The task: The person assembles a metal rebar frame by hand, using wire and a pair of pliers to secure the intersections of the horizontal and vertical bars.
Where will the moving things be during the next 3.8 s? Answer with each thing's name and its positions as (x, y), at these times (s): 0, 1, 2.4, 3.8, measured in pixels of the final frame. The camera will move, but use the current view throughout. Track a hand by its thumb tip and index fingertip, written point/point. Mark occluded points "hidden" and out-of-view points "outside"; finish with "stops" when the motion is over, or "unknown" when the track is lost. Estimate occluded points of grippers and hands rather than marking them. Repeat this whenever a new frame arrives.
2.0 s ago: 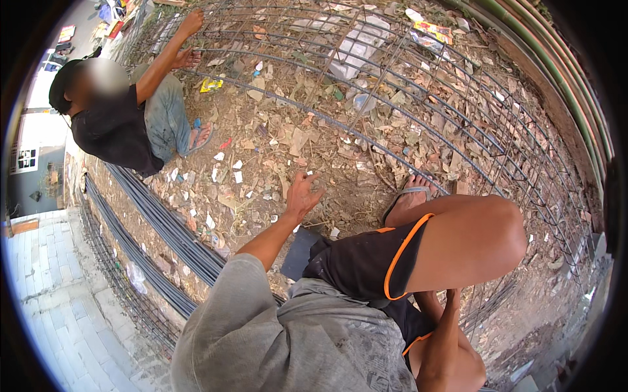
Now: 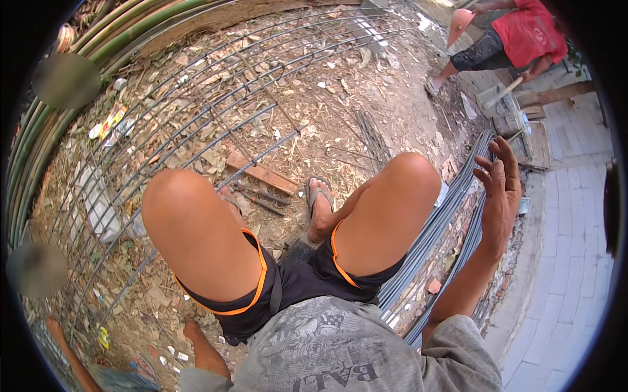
U-shaped rebar stirrup: (353, 162) (366, 178) (473, 175) (293, 186)
left hand: (188, 320)/(191, 321) (171, 283)/(177, 284) (163, 313)/(172, 310) (105, 117)/(124, 135)
right hand: (497, 159)/(497, 138) (322, 160)/(323, 165) (527, 138)/(520, 147) (357, 172)/(360, 192)

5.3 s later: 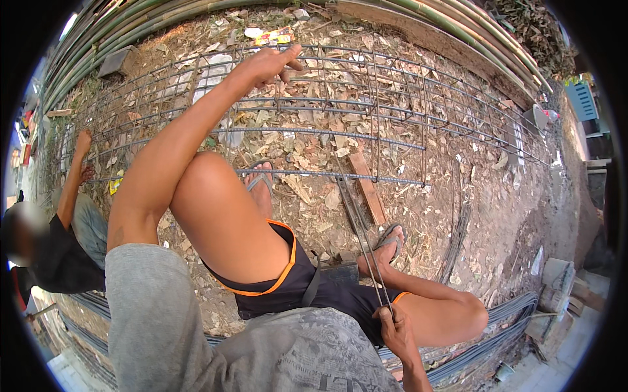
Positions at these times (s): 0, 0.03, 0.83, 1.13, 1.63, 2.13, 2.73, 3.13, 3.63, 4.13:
U-shaped rebar stirrup: (371, 263) (370, 259) (343, 202) (334, 198) (358, 198) (342, 158) (329, 137) (330, 120) (331, 112) (330, 109)
left hand: (301, 48)/(297, 68) (302, 47)/(297, 68) (341, 62)/(328, 76) (331, 60)/(319, 75) (317, 49)/(308, 67) (298, 48)/(291, 65) (240, 68)/(239, 89) (242, 73)/(240, 91) (244, 74)/(241, 94) (247, 75)/(243, 93)
right hand: (382, 306)/(377, 312) (382, 306)/(376, 313) (353, 262)/(355, 265) (344, 238)/(352, 250) (383, 258)/(387, 245) (339, 214)/(337, 219) (321, 201)/(330, 203) (327, 181)/(337, 185) (333, 176)/(341, 181) (332, 177)/(335, 163)

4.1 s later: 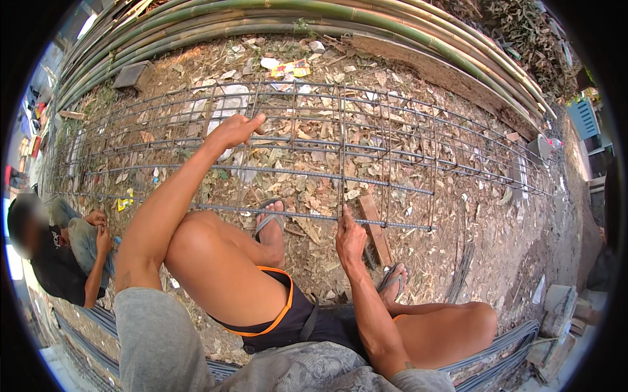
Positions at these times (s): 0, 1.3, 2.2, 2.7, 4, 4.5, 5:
U-shaped rebar stirrup: (343, 152) (342, 155) (342, 154) (340, 154) (362, 165) (343, 156) (339, 160)
left hand: (265, 115)/(259, 132) (265, 119)/(258, 134) (268, 120)/(259, 136) (271, 123)/(261, 135) (300, 171)/(312, 176) (332, 170)/(327, 168) (338, 174)/(329, 175)
right hand: (342, 220)/(346, 206) (339, 222)/(345, 209) (338, 223)/(343, 211) (340, 218)/(349, 213) (410, 184)/(405, 170) (351, 222)/(350, 229) (332, 216)/(326, 224)

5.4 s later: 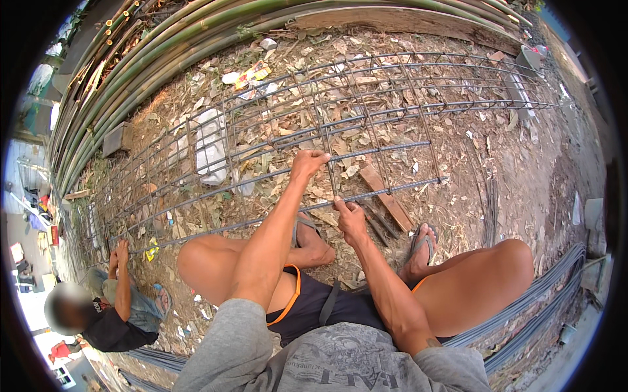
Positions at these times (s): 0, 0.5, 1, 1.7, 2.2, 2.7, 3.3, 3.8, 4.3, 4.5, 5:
thin piece of tie wire: hidden hidden hidden (369, 208) (380, 218) (350, 216) (338, 203) stops
left hand: (328, 157)/(324, 160) (329, 157)/(324, 160) (330, 158)/(324, 160) (296, 137)/(305, 135) (310, 135)/(316, 132) (346, 214)/(346, 212) (334, 174)/(327, 175) (341, 176)/(338, 171) (328, 152)/(319, 151) (330, 159)/(324, 164) (332, 161)/(327, 163)
right hand: (336, 197)/(335, 207) (337, 197)/(336, 208) (338, 198)/(336, 209) (381, 202)/(375, 203) (395, 209)/(392, 209) (359, 219)/(357, 210) (341, 206)/(345, 209) (342, 199)/(341, 209) stops

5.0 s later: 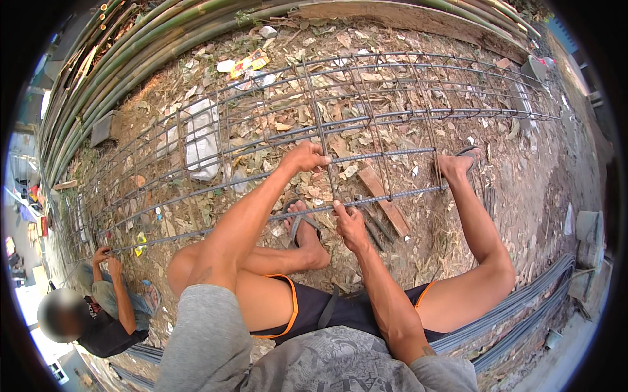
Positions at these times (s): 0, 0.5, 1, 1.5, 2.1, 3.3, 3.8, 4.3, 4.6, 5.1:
thin piece of tie wire: (337, 202) (337, 203) (337, 206) (341, 205) (370, 218) (334, 153) (342, 158) (343, 168) (339, 167) (337, 166)
right hand: (336, 201)/(335, 213) (337, 203)/(335, 215) (337, 205)/(335, 218) (339, 204)/(338, 216) (369, 221)/(364, 223) (339, 155)/(343, 155) (346, 154)/(349, 152) (343, 168)/(343, 177) (342, 169)/(339, 179) (337, 169)/(347, 170)

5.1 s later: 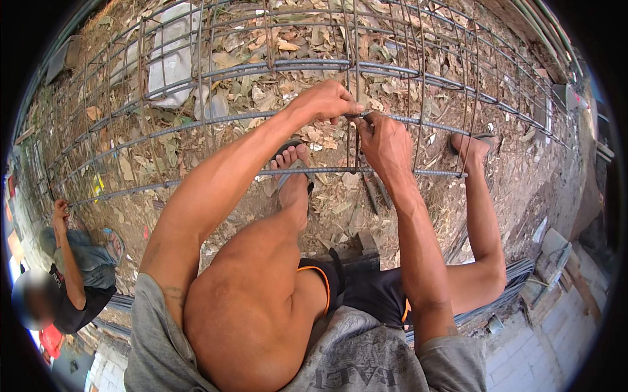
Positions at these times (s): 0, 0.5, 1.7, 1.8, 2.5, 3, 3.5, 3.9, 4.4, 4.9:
U-shaped rebar stirrup: (356, 83) (358, 83) (348, 74) (347, 75) (360, 71) (355, 65) (356, 71) (357, 72) (352, 78) (352, 78)
thin piece of tie wire: (357, 116) (361, 116) (339, 120) (339, 118) (358, 101) (354, 103) (359, 114) (359, 117) (352, 114) (345, 109)
left hand: (363, 109)/(351, 109) (365, 110)/(351, 114) (355, 113)/(339, 113) (353, 112)/(331, 111) (361, 114)/(349, 114) (358, 116)/(351, 111) (354, 120)/(352, 112) (351, 120)/(351, 110) (347, 119)/(348, 110) (352, 104)/(341, 107)
right hand: (360, 123)/(370, 126) (369, 121)/(374, 122) (304, 145)/(324, 130) (304, 143)/(323, 127) (364, 86)/(360, 84) (339, 84)/(357, 102) (371, 117)/(367, 106) (368, 124)/(370, 117) (395, 140)/(395, 149) (372, 192)/(380, 179)

